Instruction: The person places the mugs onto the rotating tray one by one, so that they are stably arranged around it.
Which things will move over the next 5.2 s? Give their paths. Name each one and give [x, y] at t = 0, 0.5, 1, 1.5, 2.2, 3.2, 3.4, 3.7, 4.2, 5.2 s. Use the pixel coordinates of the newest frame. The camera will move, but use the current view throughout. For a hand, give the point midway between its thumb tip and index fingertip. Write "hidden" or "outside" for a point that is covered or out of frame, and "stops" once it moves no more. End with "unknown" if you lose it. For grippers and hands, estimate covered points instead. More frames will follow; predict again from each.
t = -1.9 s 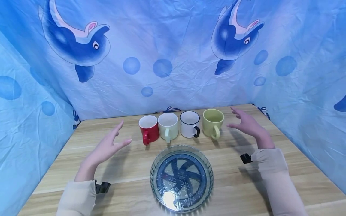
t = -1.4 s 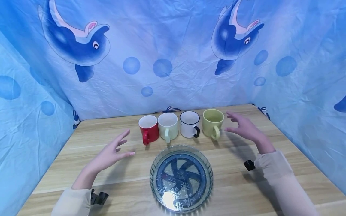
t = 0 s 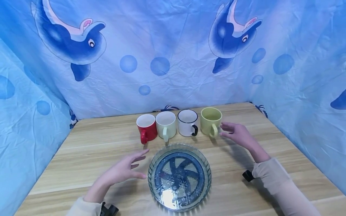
left hand: [145, 163] [148, 169] stops
right hand: [219, 129] [215, 132] [211, 134] [216, 133] [225, 127] [228, 125] [228, 126] [228, 126] [227, 125] [225, 123]

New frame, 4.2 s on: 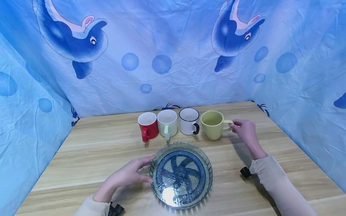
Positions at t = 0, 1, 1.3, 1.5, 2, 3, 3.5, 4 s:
yellow-green mug: [212, 125] [211, 124] [214, 120] [215, 119] [216, 116] [213, 115] [209, 117] [206, 119]
right hand: [229, 124] [227, 122] [229, 120] [231, 119] [232, 115] [230, 114] [226, 116] [223, 117]

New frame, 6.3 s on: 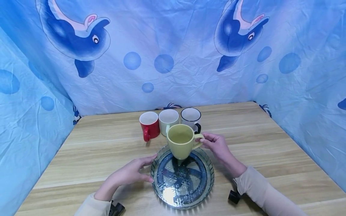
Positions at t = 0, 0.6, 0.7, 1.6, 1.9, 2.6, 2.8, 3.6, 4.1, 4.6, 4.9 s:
right hand: [197, 138] [196, 142] [195, 142] [197, 148] [196, 148] [195, 147] [196, 147] [201, 127] [199, 126] [196, 126] [196, 126]

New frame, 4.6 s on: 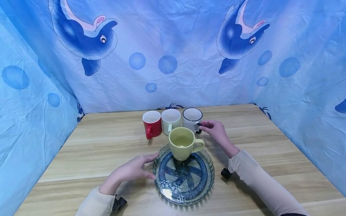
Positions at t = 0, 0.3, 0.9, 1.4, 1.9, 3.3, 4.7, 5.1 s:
yellow-green mug: [182, 144] [180, 144] [174, 145] stops

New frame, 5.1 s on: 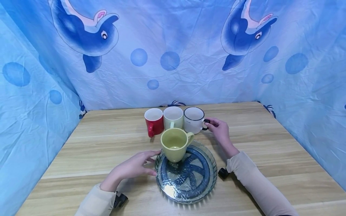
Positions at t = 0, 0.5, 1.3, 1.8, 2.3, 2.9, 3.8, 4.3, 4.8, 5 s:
yellow-green mug: [175, 145] [175, 145] [175, 145] [175, 145] [173, 146] [170, 148] [169, 149] stops
white mug with black rim and handle: [194, 120] [195, 120] [197, 119] [200, 120] [206, 123] [206, 130] [198, 138] [195, 139] stops
right hand: [203, 121] [205, 121] [209, 118] [213, 120] [220, 123] [220, 130] [214, 136] [212, 138] stops

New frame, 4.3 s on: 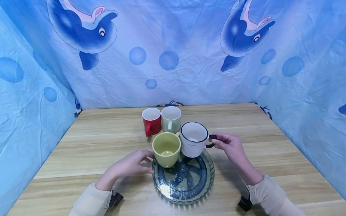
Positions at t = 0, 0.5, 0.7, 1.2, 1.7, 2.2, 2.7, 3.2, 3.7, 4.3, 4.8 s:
yellow-green mug: [167, 150] [166, 150] [166, 150] [165, 150] [165, 153] [163, 157] [163, 159] [163, 160] [163, 162] stops
white mug with black rim and handle: [193, 140] [192, 141] [192, 141] [192, 143] [190, 144] [186, 145] [184, 145] [183, 145] stops
right hand: [210, 138] [208, 139] [208, 140] [208, 143] [205, 143] [201, 143] [198, 142] [197, 141] [195, 140] [192, 138] [193, 138]

